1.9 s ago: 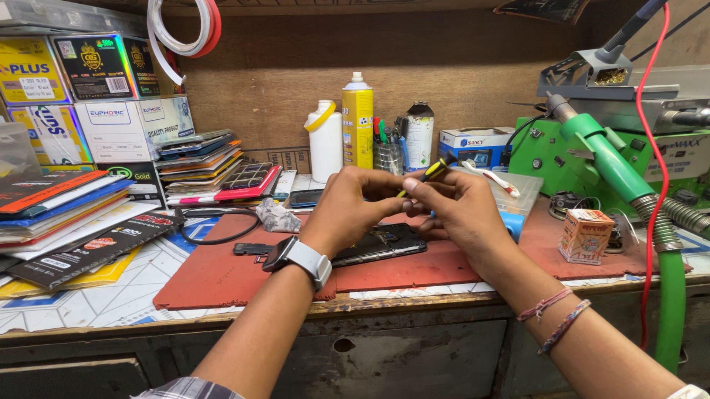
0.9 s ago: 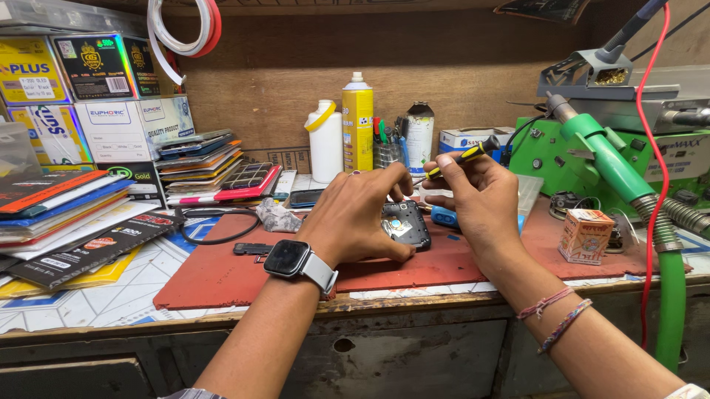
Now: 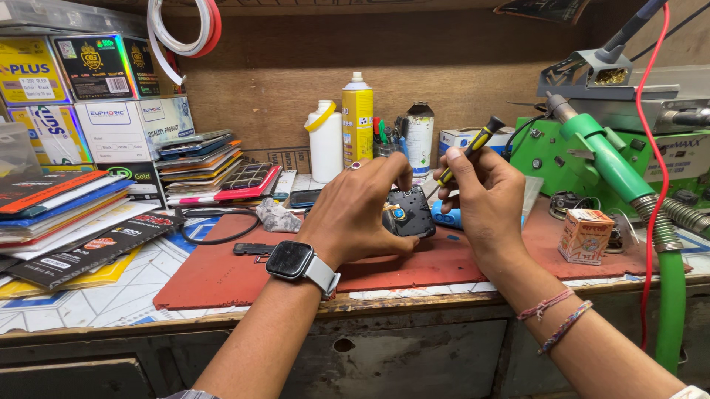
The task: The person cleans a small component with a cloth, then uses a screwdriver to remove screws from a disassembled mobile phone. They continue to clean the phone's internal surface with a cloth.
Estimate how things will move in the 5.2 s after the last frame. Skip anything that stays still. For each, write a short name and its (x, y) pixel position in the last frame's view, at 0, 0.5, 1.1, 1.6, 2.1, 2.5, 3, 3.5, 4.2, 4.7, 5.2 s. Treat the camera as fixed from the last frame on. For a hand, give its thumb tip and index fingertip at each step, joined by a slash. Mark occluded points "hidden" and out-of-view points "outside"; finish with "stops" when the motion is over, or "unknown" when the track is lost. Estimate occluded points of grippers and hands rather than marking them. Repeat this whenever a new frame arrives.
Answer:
yellow and black screwdriver: (464, 157) (458, 157) (437, 162) (472, 153) (459, 155) (456, 156) (442, 161) (432, 167) (429, 172) (428, 169) (421, 168)
black disassembled phone: (397, 216) (397, 214) (397, 213) (397, 215) (397, 216) (397, 217) (397, 225) (388, 237) (374, 239) stops
left hand: (417, 241)/(399, 184) (414, 239)/(399, 184) (416, 238)/(398, 182) (416, 240)/(396, 184) (417, 241)/(397, 185) (417, 241)/(398, 184) (413, 247)/(396, 191) (409, 241)/(392, 196) (393, 185)/(391, 177) (414, 162)/(426, 150) (415, 165)/(423, 147)
right hand: (453, 151)/(445, 164) (445, 156)/(439, 167) (421, 172)/(424, 175) (462, 146)/(452, 154) (447, 155)/(439, 162) (442, 157)/(435, 163) (426, 164)/(423, 173) (418, 174)/(420, 187) (414, 176)/(416, 190) (416, 182)/(411, 184) (412, 185)/(412, 194)

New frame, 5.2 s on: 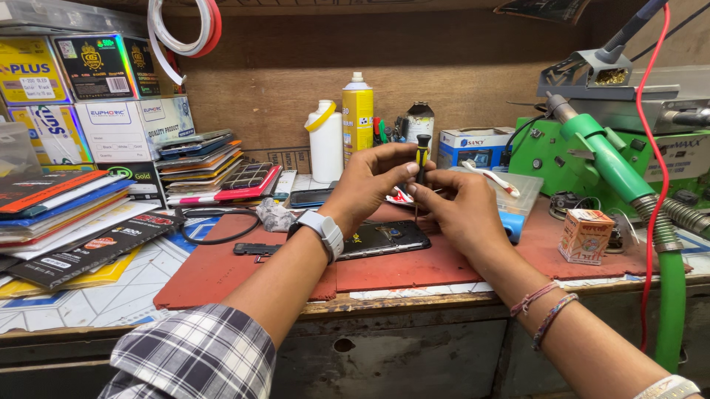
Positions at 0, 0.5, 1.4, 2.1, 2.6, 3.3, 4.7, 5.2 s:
left hand: (415, 167)/(422, 149) (416, 168)/(408, 158) (413, 178)/(407, 168) (417, 176)/(407, 178) (421, 179)/(417, 181) (412, 185)/(413, 188) stops
right hand: (412, 186)/(412, 195) (410, 190)/(411, 186) (416, 190)/(418, 188) (419, 174)/(420, 161) (406, 163)/(417, 140) (402, 167)/(408, 125) (409, 172)/(421, 139) (410, 173)/(420, 144)

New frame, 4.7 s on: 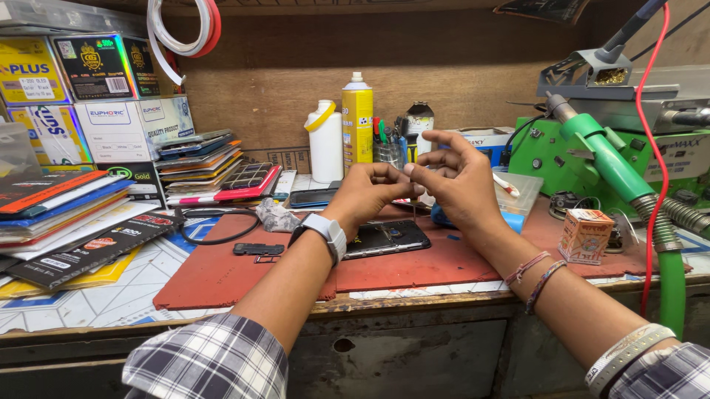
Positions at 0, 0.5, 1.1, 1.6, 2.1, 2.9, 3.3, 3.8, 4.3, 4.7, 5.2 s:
yellow and black screwdriver: (413, 170) (416, 169) (421, 170) (416, 170) (417, 167) (449, 149) (449, 146) (438, 149) (427, 156) (423, 157) (418, 158)
crumpled grey-white cloth: (277, 216) (277, 216) (277, 216) (277, 216) (277, 216) (277, 216) (277, 216) (311, 183) (359, 169) (377, 175) (373, 177)
left hand: (419, 187)/(414, 189) (417, 185)/(418, 188) (413, 186)/(412, 188) (419, 187)/(415, 191) (419, 188)/(416, 185) (390, 169)/(394, 178) (364, 160)/(363, 164) (301, 193)/(291, 184) (358, 171)/(355, 176) (359, 170)/(366, 166) (361, 167)/(364, 165)
right hand: (411, 171)/(423, 138) (412, 172)/(421, 143) (414, 167)/(418, 156) (413, 170)/(423, 142) (414, 169)/(423, 141) (458, 142)/(462, 143) (460, 141)/(464, 139) (448, 145)/(452, 140) (435, 151)/(439, 149) (431, 155)/(438, 152) (427, 161)/(434, 148)

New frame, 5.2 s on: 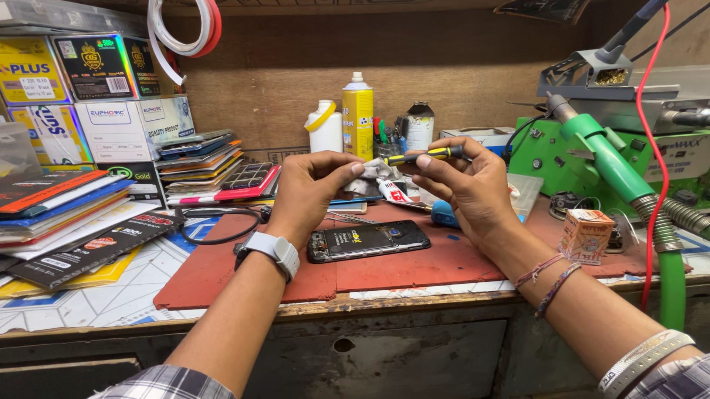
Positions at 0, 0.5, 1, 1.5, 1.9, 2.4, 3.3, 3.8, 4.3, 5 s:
yellow and black screwdriver: (416, 157) (414, 169) (398, 179) (396, 178) (397, 179) (400, 181) (396, 186) (397, 189) (401, 194) (404, 187)
crumpled grey-white cloth: (369, 176) (354, 177) (354, 175) (352, 178) (352, 176) (359, 180) (353, 186) (353, 189) (353, 191) (367, 171)
left hand: (359, 166)/(362, 165) (354, 156)/(350, 176) (351, 155)/(346, 177) (351, 157)/(345, 179) (350, 156)/(344, 180) (356, 162)/(352, 172) (362, 162)/(342, 186) (361, 166)/(341, 185) (365, 169)/(346, 179) (356, 172)/(359, 166)
right hand: (425, 161)/(432, 147) (418, 156)/(421, 174) (404, 185)/(402, 177) (399, 173)/(402, 191) (399, 175)/(397, 189) (398, 184)/(395, 176) (391, 190)/(391, 186) (388, 190)/(385, 192) (384, 205)/(389, 189) (391, 185)/(392, 181)

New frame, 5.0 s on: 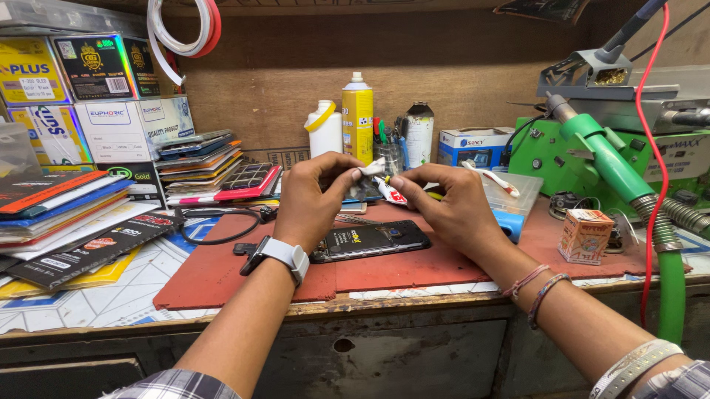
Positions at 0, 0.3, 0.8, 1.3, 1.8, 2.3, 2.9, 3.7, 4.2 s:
yellow and black screwdriver: (406, 187) (402, 190) (398, 193) (398, 193) (397, 195) (397, 196) (431, 170) (438, 167) (430, 178)
crumpled grey-white cloth: (369, 172) (365, 176) (346, 189) (347, 189) (341, 190) (340, 193) (307, 231) hidden hidden
left hand: (358, 173)/(361, 167) (355, 174)/(355, 169) (349, 177)/(349, 173) (350, 180)/(348, 176) (348, 183)/(347, 179) (332, 173)/(331, 184) (302, 183)/(296, 181) (372, 218)/(375, 214) unknown
right hand: (393, 185)/(394, 181) (389, 198)/(394, 179) (386, 200)/(388, 180) (382, 191)/(388, 184) (384, 203)/(394, 187) (395, 205)/(398, 195) (420, 178)/(418, 171) (428, 156)/(429, 172) (417, 164)/(425, 180)

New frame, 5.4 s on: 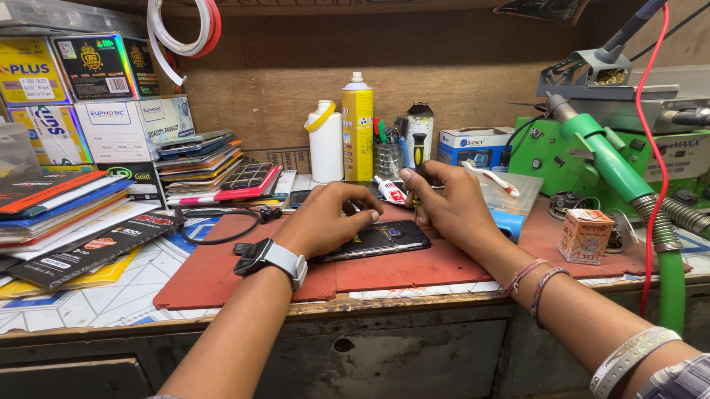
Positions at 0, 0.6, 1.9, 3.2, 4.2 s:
yellow and black screwdriver: (418, 172) (400, 169) (407, 171) stops
left hand: (375, 214)/(376, 209) (409, 161)/(403, 154) (402, 164)/(400, 145) (400, 161)/(401, 154) (408, 169)/(403, 149)
right hand: (403, 173)/(411, 197) (397, 189)/(412, 204) (404, 181)/(420, 190) (405, 189)/(420, 192) (407, 187)/(422, 190)

